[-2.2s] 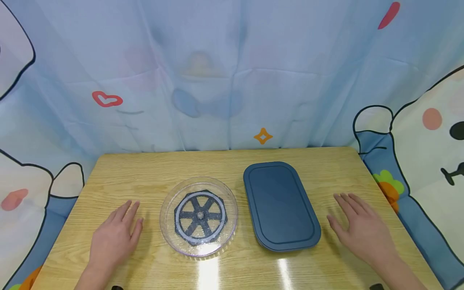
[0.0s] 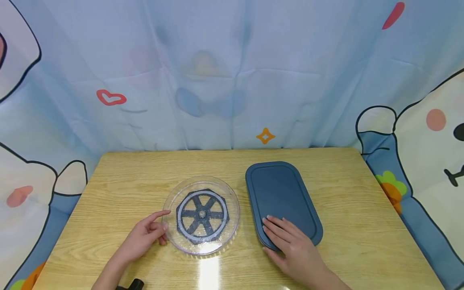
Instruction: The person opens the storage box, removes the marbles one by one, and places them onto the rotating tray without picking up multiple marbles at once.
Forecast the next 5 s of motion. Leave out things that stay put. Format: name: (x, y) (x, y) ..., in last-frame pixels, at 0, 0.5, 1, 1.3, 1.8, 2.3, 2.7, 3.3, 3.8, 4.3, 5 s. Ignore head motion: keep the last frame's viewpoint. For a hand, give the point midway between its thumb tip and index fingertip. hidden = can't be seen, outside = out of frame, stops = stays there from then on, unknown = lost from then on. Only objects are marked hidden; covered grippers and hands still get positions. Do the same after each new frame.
dark blue box lid: (283, 205) (284, 205) (285, 204) (289, 202) (298, 195) (334, 181) (354, 193) (354, 200) (346, 208) stops
right hand: (273, 235) (274, 234) (279, 231) (287, 228) (311, 213) (384, 181) (408, 198) (420, 211) (402, 221) (397, 217) (331, 178)

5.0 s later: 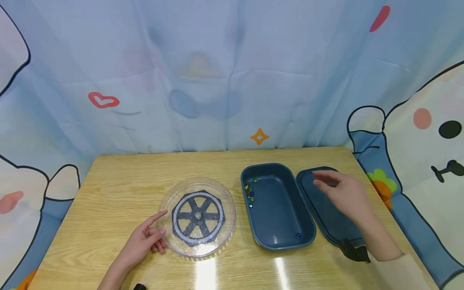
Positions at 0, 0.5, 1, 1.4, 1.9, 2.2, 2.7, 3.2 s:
right hand: (324, 177) (284, 167) (268, 172) (266, 178) (268, 183) (268, 183) (267, 177) (263, 171)

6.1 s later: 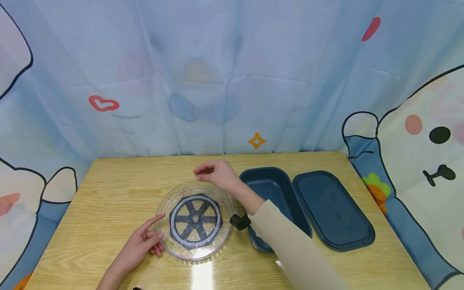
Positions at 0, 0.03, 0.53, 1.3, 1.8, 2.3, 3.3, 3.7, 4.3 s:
right hand: (209, 174) (212, 174) (249, 172) (261, 187) (260, 189) (262, 189) (263, 189) (262, 191) (261, 192)

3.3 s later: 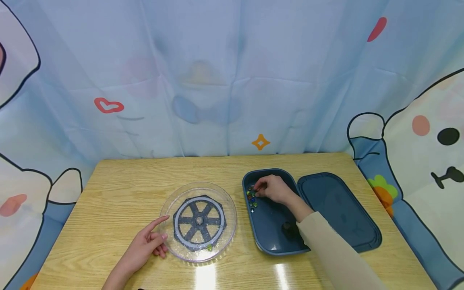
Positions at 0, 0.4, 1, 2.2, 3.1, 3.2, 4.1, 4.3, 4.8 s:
green glass marble: (250, 196) (250, 196) (253, 194) (249, 184) (212, 203) (210, 205) (172, 235) stops
right hand: (267, 191) (266, 193) (264, 194) (262, 185) (225, 203) (224, 205) (225, 204) (229, 198) (249, 183)

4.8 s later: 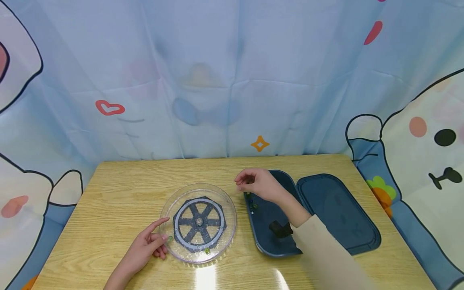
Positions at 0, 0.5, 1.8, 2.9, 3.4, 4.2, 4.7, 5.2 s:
green glass marble: (255, 206) (255, 206) (255, 205) (255, 199) (253, 192) (230, 197) (213, 209) (207, 213)
right hand: (249, 184) (263, 187) (267, 203) (268, 198) (266, 190) (242, 197) (225, 208) (220, 214)

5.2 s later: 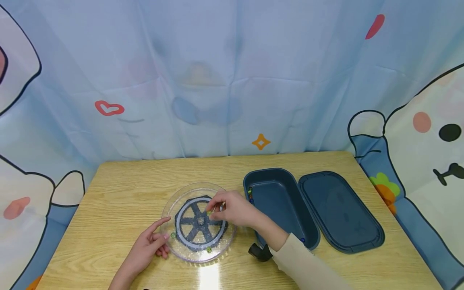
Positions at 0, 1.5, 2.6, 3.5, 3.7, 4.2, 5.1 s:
green glass marble: (208, 213) (219, 227) stops
white and clear marble: (254, 211) (254, 211) (254, 211) (254, 209) (254, 208) (256, 201) (239, 193)
right hand: (221, 213) (257, 188) (267, 207) (266, 206) (266, 204) (268, 198) (251, 193)

